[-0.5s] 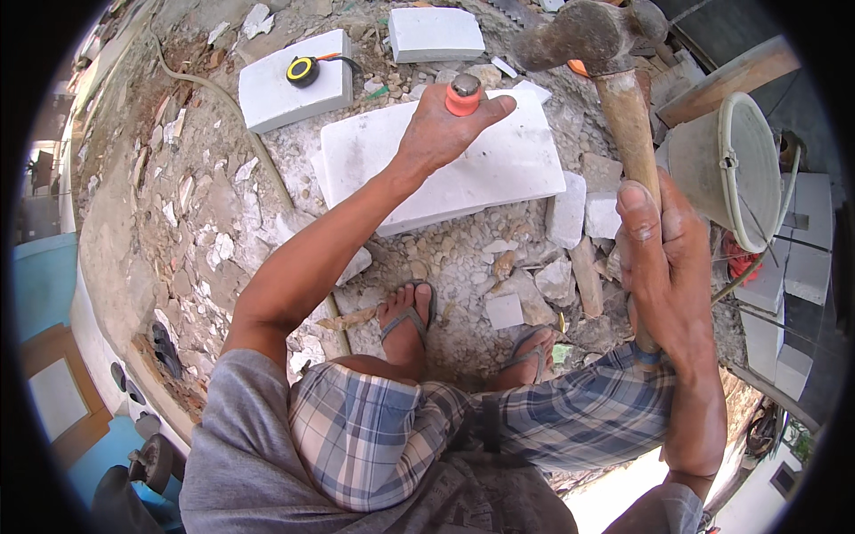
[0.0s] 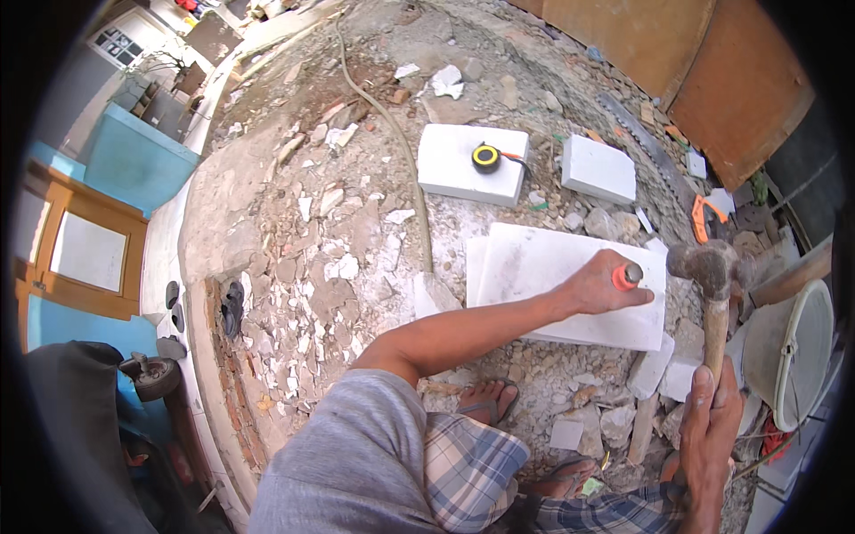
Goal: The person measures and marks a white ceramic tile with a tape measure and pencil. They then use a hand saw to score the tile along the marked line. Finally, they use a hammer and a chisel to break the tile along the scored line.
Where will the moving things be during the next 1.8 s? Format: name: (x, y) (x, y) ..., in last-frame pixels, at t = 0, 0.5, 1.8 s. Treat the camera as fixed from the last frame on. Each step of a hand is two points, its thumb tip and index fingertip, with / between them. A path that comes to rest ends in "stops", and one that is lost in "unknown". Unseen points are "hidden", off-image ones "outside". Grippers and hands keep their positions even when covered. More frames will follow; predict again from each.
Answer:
wooden-handled hammer: (715, 324) (717, 345) (773, 322)
orange-handled chisel: (625, 276) (621, 295) (615, 261)
left hand: (647, 299)/(616, 295) (628, 314)/(608, 310) (642, 287)/(611, 288)
right hand: (703, 368)/(698, 372) (680, 386)/(705, 350) (728, 377)/(728, 368)

